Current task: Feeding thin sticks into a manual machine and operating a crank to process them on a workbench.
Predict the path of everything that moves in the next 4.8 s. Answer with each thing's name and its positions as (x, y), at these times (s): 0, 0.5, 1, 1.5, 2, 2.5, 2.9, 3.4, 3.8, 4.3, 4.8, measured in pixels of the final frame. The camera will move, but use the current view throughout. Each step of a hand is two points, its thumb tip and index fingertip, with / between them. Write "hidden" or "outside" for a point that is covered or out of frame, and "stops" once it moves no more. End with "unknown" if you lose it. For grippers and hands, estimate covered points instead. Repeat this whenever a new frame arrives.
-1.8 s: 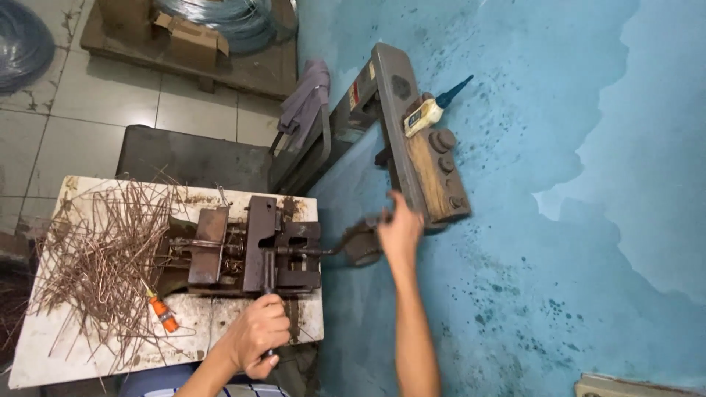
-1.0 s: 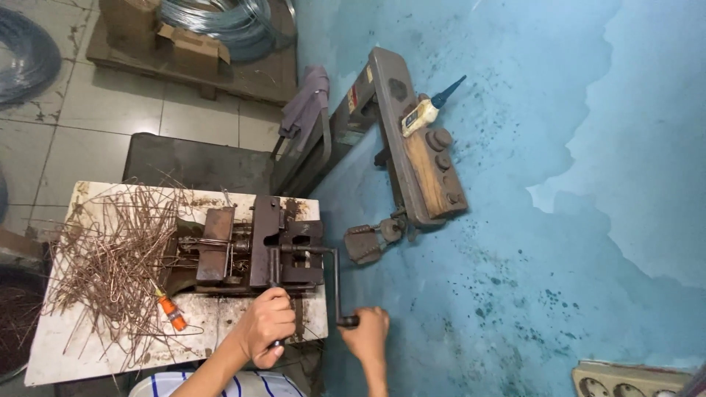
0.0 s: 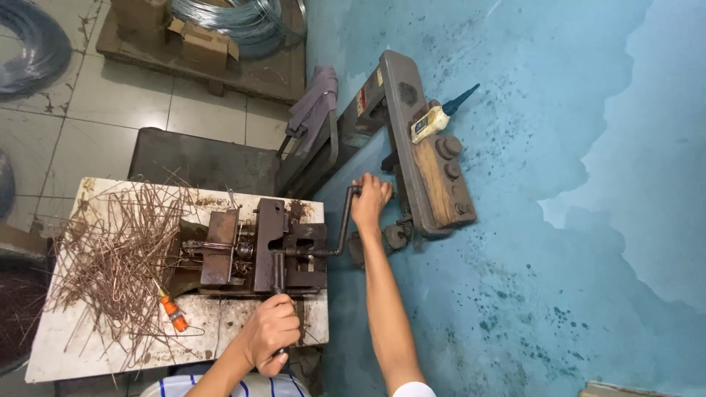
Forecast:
metal crank handle: (345, 219) (331, 250) (344, 288) (351, 258) (353, 228) (334, 248) (341, 286) (343, 287) (337, 281) (333, 274) (328, 257)
hinged metal clamp lever: (279, 275) (279, 269) (274, 277) (275, 278) (278, 276) (277, 277) (277, 277) (278, 277) (279, 276) (284, 196) (278, 151)
left hand: (290, 354)/(285, 346) (290, 347)/(284, 340) (286, 357)/(282, 347) (287, 358)/(281, 350) (293, 354)/(287, 346) (292, 352)/(286, 348) (291, 356)/(287, 350) (292, 340)/(282, 321) (251, 293)/(272, 247) (264, 211)/(274, 205) (259, 178)/(260, 171)
right hand: (356, 182)/(361, 185) (330, 247)/(330, 237) (340, 326)/(359, 324) (365, 267)/(393, 255) (368, 210)/(382, 199) (335, 235)/(340, 222) (344, 327)/(348, 329) (358, 326)/(355, 325) (339, 318)/(339, 312) (323, 296)/(324, 294) (339, 239)/(335, 245)

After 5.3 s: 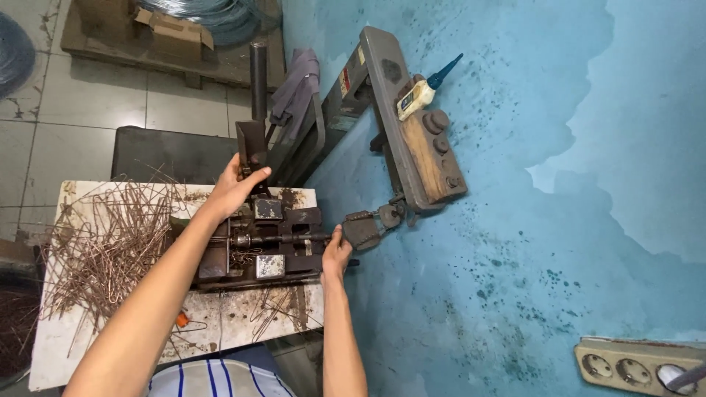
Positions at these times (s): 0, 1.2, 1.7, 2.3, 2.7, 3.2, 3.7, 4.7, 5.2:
left hand: (265, 173)/(249, 160) (237, 203)/(215, 190) (233, 199)/(215, 187) (223, 196)/(210, 188) (159, 208)/(154, 201) (144, 254)/(136, 246) (145, 269)/(149, 257) (115, 304)/(87, 281) (127, 303)/(108, 307)
right hand: (340, 223)/(334, 231) (238, 255)/(237, 243) (241, 249)/(239, 247) (250, 258)/(239, 250) (259, 238)/(258, 216) (269, 236)/(262, 224) (266, 237)/(260, 228) (259, 238)/(255, 231) (260, 237)/(255, 230)

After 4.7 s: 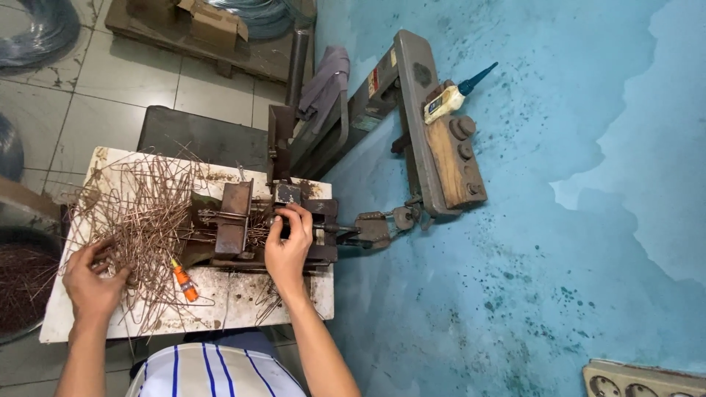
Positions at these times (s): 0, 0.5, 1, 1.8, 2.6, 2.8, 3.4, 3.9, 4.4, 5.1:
thin bent copper-colored stick: hidden hidden hidden (145, 230) (275, 204) (276, 201) (282, 189) (286, 179) (259, 222) (255, 224)
left hand: (133, 266)/(110, 241) (142, 268)/(125, 270) (147, 261)/(134, 240) (150, 235)/(132, 227) (226, 211)/(222, 194) (229, 218)/(227, 202) (230, 223)/(226, 205) (228, 219)/(223, 202) (236, 200)/(235, 183) (226, 228)/(235, 223)
right hand: (280, 220)/(277, 213) (280, 219)/(277, 212) (274, 218)/(276, 213) (275, 210)/(274, 206) (280, 194)/(286, 161) (269, 191)/(266, 173) (271, 208)/(249, 181) (281, 188)/(297, 152) (263, 216)/(265, 202) (250, 222)/(266, 204)

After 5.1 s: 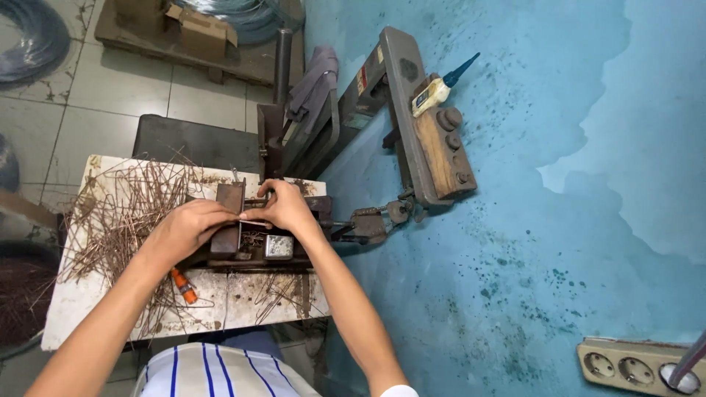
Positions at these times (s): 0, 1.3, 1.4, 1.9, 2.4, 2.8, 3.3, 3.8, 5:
left hand: (221, 227)/(230, 221) (228, 242)/(238, 218) (227, 239)/(236, 219) (227, 244)/(237, 223) (222, 235)/(239, 216) (243, 238)/(240, 217) (245, 256)/(251, 211) (238, 258)/(249, 223) (262, 263)/(243, 195)
right hand: (244, 219)/(259, 201) (275, 221)/(270, 213) (274, 221)/(267, 216) (278, 232)/(261, 219) (232, 277)/(249, 236) (234, 288)/(259, 253) (336, 225)/(360, 218) (349, 213)/(347, 220) (338, 214)/(349, 232)

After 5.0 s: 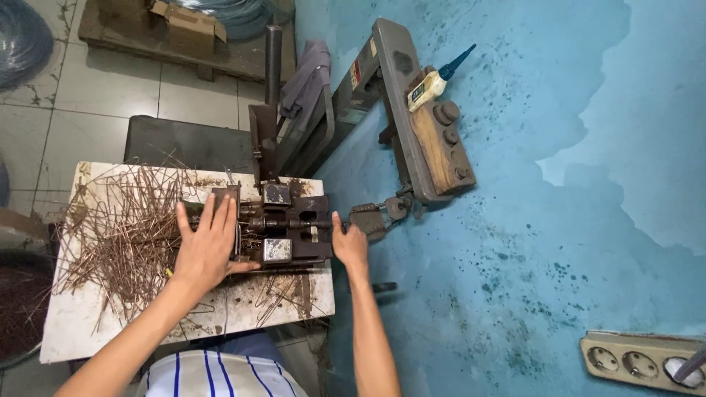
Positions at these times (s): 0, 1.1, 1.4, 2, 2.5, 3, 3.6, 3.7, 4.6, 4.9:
metal crank handle: (341, 228) (337, 231) (336, 229) (336, 230) (335, 227) (340, 229) (339, 230) (336, 232) (356, 197) (330, 225)
hinged metal clamp lever: (270, 106) (270, 106) (270, 106) (270, 106) (270, 106) (293, 160) (282, 250) (283, 250) (286, 245) (280, 245)
left hand: (258, 269)/(235, 201) (261, 273)/(233, 206) (261, 273)/(233, 205) (262, 271)/(236, 204) (245, 132)/(221, 134) (298, 186)/(284, 151) (260, 288)/(284, 232) (256, 322)/(296, 237) (313, 315)/(304, 315) (309, 314)/(296, 317)
right hand: (335, 214)/(346, 231) (323, 219)/(346, 227) (315, 217)/(335, 222) (312, 221)/(343, 226) (327, 213)/(335, 219) (332, 217)/(334, 223) (355, 232)/(349, 232) (334, 236)/(337, 230) (378, 176)/(377, 166) (330, 221)/(329, 209)

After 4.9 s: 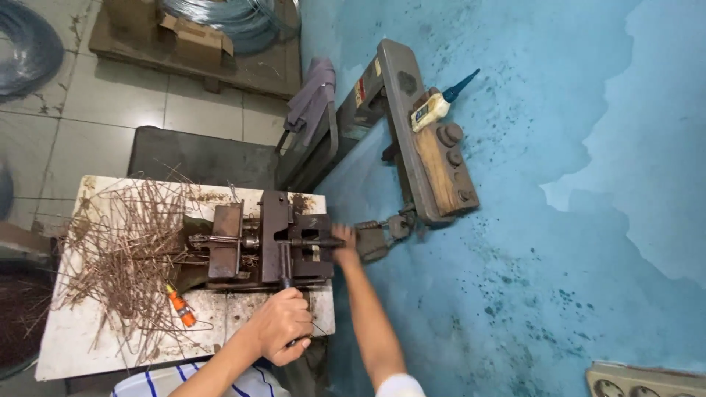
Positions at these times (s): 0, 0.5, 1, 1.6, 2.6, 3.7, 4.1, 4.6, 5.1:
metal crank handle: (333, 241) (367, 256) (339, 234) (365, 252) (358, 272) (339, 242) (340, 242) (341, 271) (363, 259)
right hand: (334, 238)/(333, 225) (394, 258)/(402, 251) (340, 216)/(345, 202) (399, 265)/(397, 240) (374, 289)/(382, 295) (344, 250)/(341, 223) (336, 242)/(338, 223) (335, 308)/(349, 311) (387, 267)/(402, 269)

